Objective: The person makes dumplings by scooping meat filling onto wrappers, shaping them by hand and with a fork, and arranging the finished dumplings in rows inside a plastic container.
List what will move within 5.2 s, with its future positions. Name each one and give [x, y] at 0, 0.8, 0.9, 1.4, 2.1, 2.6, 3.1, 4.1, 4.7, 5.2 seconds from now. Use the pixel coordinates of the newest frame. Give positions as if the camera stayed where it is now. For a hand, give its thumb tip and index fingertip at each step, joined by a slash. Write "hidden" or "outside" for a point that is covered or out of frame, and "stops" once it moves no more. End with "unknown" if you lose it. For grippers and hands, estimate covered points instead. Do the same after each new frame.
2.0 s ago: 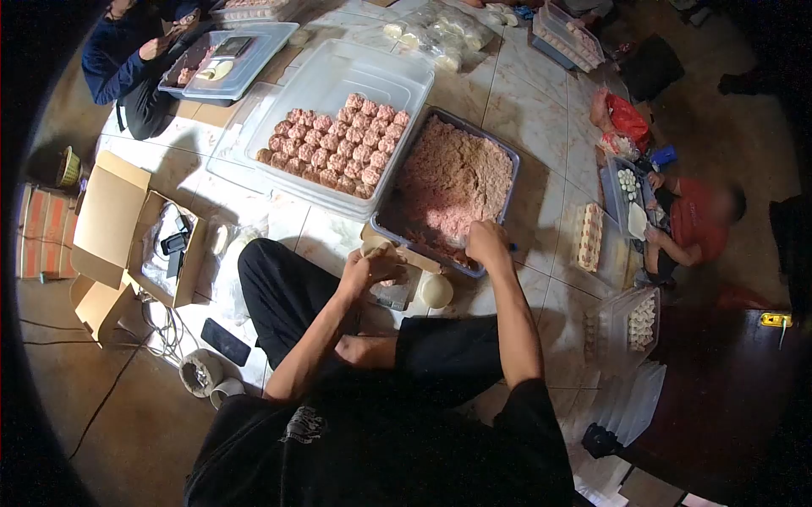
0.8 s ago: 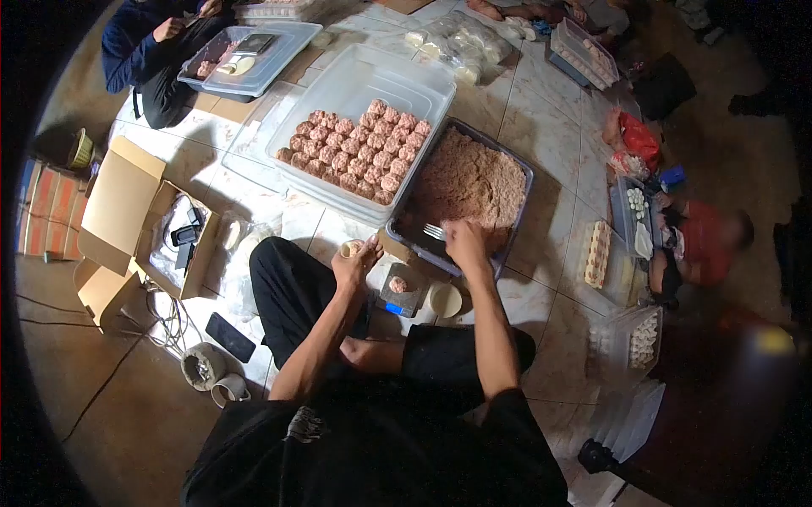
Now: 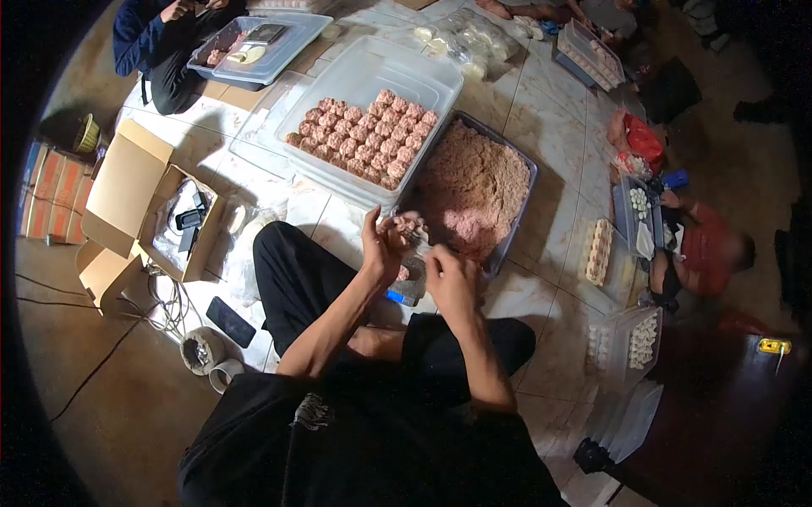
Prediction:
metal fork with blue handle: [422, 248] [432, 247] [427, 244] [486, 251] [455, 278] [479, 272] [444, 289] [436, 274] [494, 220] [439, 283]
open-topped meat dumpling: [405, 229] [387, 235] [400, 237] [406, 243] [405, 234] [422, 256] [415, 253] [418, 256] [390, 243] [424, 271]
left hand: [370, 209]/[405, 216] [355, 214]/[392, 213] [366, 217]/[403, 218] [421, 261]/[411, 233] [445, 274]/[426, 240] [444, 280]/[426, 252] [446, 290]/[427, 263] [421, 268]/[417, 251] [419, 263]/[407, 245] [420, 280]/[423, 263]
right hand: [429, 254]/[433, 257] [436, 255]/[446, 246] [426, 252]/[433, 252] [483, 263]/[478, 260] [464, 292]/[465, 289] [480, 292]/[477, 285] [448, 308]/[450, 300] [443, 282]/[450, 288] [496, 228]/[502, 216] [444, 295]/[460, 297]

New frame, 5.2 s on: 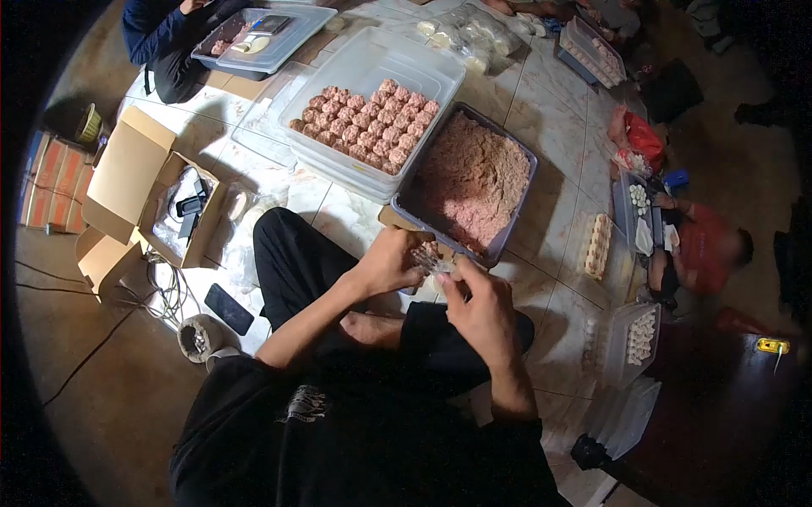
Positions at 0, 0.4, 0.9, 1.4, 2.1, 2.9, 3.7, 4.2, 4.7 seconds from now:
metal fork with blue handle: [439, 266] [463, 261] [440, 270] [493, 192] [434, 265] [443, 237] [487, 234] stops
open-topped meat dumpling: hidden hidden hidden hidden hidden hidden [422, 207] [391, 143] [365, 92]
open-topped meat dumpling: [424, 255] [419, 251] [429, 241] [407, 221] [416, 250] [378, 213] [345, 232] [370, 221] [388, 255]
left hand: [420, 263]/[423, 247] [443, 268]/[435, 250] [437, 253]/[431, 237] [427, 247]/[411, 231] [425, 266]/[424, 245] [420, 236]/[405, 230] [384, 253]/[375, 248] [402, 265]/[397, 236] [337, 212]/[347, 212]
right hand: [444, 275]/[460, 279] [468, 278]/[481, 284] [451, 282]/[464, 285] [496, 199]/[501, 202] [449, 277]/[463, 281] [462, 251]/[466, 250] [417, 212]/[414, 205] [337, 80]/[358, 79] [380, 188]/[379, 172]

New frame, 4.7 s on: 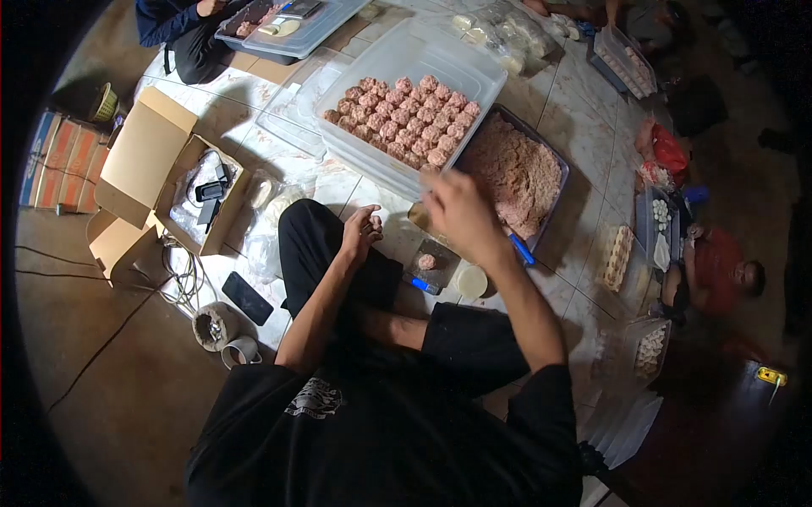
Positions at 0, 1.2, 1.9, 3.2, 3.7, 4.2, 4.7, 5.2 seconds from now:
metal fork with blue handle: [518, 245] [518, 245] [518, 245] [535, 239] [526, 229] [479, 253] [460, 269] [463, 269]
open-topped meat dumpling: [426, 262] [407, 74] [414, 79] stops
open-topped meat dumpling: hidden hidden hidden [394, 253] [408, 257] [456, 230] [428, 234] [441, 237]
left hand: [368, 208]/[377, 208] [369, 206]/[379, 207] [377, 214]/[384, 216] [399, 242]/[413, 238] [409, 238]/[426, 238] [471, 235]/[472, 222] [392, 195]/[443, 220] [422, 207]/[440, 244]
right hand: [423, 194]/[421, 176] [388, 74]/[403, 75] [462, 285]/[472, 286] [530, 240]/[533, 242] [515, 239]/[520, 235] [482, 262]/[483, 263] [467, 274]/[466, 270] [468, 279]/[467, 270]

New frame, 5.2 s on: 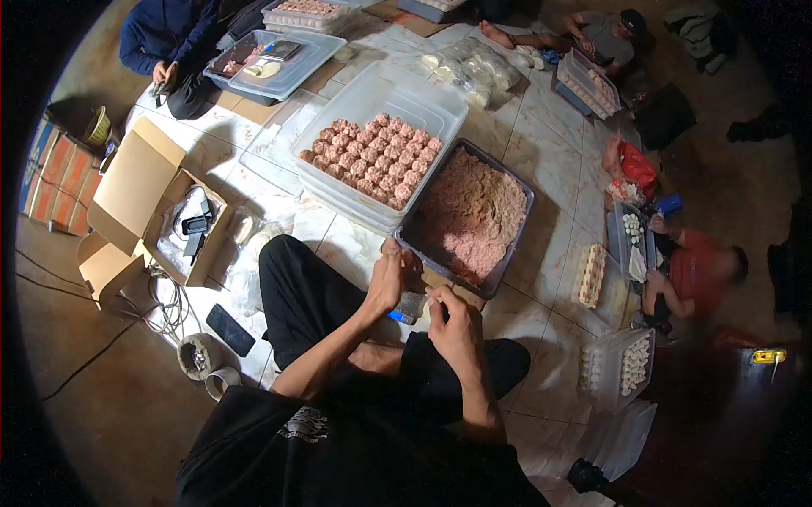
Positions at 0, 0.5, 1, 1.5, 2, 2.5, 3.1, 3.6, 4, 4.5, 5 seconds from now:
metal fork with blue handle: [428, 290] [499, 212] [413, 283] [439, 268] [447, 292] [455, 292] [452, 324] [478, 296] [482, 293] [452, 302] [443, 288]
open-topped meat dumpling: [407, 264] [395, 265] [394, 262] [414, 280] [422, 276] [421, 267] [421, 276] [415, 263] [415, 263] [410, 267] [417, 275]
left hand: [388, 235]/[408, 271] [362, 228]/[417, 251] [356, 230]/[411, 240] [393, 248]/[422, 253] [426, 288]/[422, 260] [439, 291]/[425, 252] [443, 303]/[432, 273] [442, 290]/[425, 270] [444, 288]/[419, 274] [435, 283]/[418, 275] [437, 286]/[419, 268]
right hand: [433, 299]/[432, 292] [504, 231]/[504, 224] [421, 288]/[422, 286] [428, 282]/[434, 286] [447, 299]/[448, 299] [464, 310]/[464, 303] [451, 314]/[452, 313] [480, 312]/[479, 308] [482, 307]/[483, 306] [473, 310]/[479, 312] [468, 297]/[470, 301]

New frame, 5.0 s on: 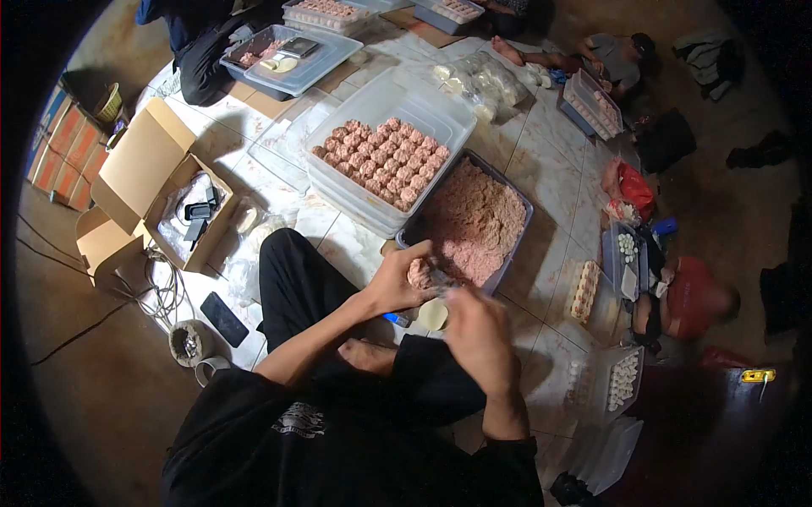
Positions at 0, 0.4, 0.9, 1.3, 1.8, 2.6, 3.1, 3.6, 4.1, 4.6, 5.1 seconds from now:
metal fork with blue handle: [447, 285] [499, 268] [497, 277] [474, 293] [450, 304] [464, 310] [459, 302] [493, 276] [484, 271] [451, 251] [434, 277]
open-topped meat dumpling: [421, 273] [421, 268] [412, 267] [429, 276] [374, 260] [399, 290] stops
open-topped meat dumpling: hidden hidden hidden hidden hidden [442, 310] [414, 276] [393, 286] [365, 279] [372, 268] [416, 265]
left hand: [438, 285]/[423, 267] [440, 278]/[423, 269] [433, 292]/[427, 279] [432, 288]/[427, 276] [404, 266]/[387, 268] [451, 307]/[444, 307] [424, 287]/[426, 275] [391, 272]/[399, 277] [360, 265]/[374, 269] [366, 256]/[378, 254] [382, 237]/[427, 248]
right hand: [470, 295]/[471, 300] [499, 285]/[497, 291] [493, 297]/[494, 300] [486, 305]/[489, 307] [441, 315]/[453, 309] [457, 317]/[462, 313] [450, 322]/[456, 312] [478, 260]/[479, 263] [468, 263]/[473, 259] [452, 249]/[454, 253] [436, 284]/[439, 290]

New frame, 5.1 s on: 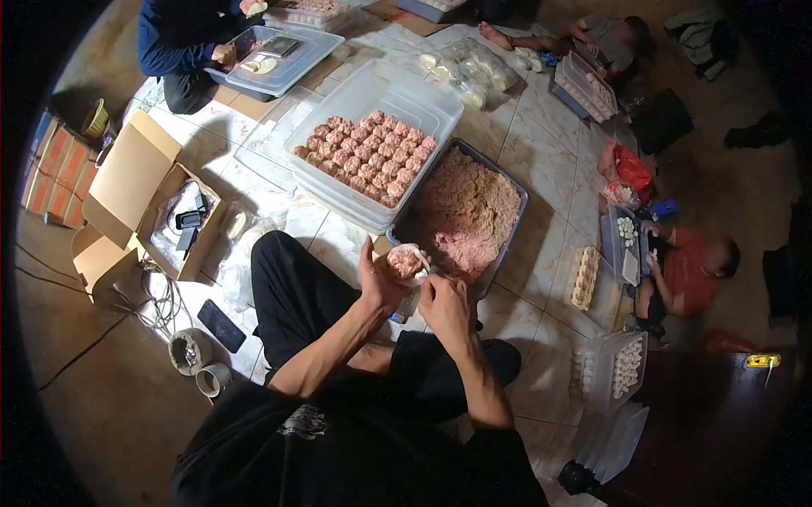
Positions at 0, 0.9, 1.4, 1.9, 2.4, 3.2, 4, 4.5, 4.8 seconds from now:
metal fork with blue handle: [424, 274] [413, 290] [453, 276] [450, 285] [447, 296] [441, 323] [440, 302] [483, 295] [459, 302]
open-topped meat dumpling: [405, 262] [376, 267] [406, 295] [411, 291] [401, 258] [401, 278] [418, 286] [381, 276] [409, 287]
left hand: [368, 235]/[416, 244] [355, 241]/[393, 255] [385, 259]/[409, 265] [418, 298]/[419, 274] [433, 293]/[419, 244] [431, 298]/[410, 273] [409, 291]/[409, 279] [410, 288]/[401, 279] [419, 297]/[412, 290]
right hand: [426, 281]/[430, 287] [414, 295]/[418, 299] [428, 283]/[432, 291] [433, 305]/[429, 300] [458, 307]/[460, 297] [437, 311]/[437, 312] [450, 311]/[452, 320] [472, 300]/[475, 297] [470, 309]/[473, 311]

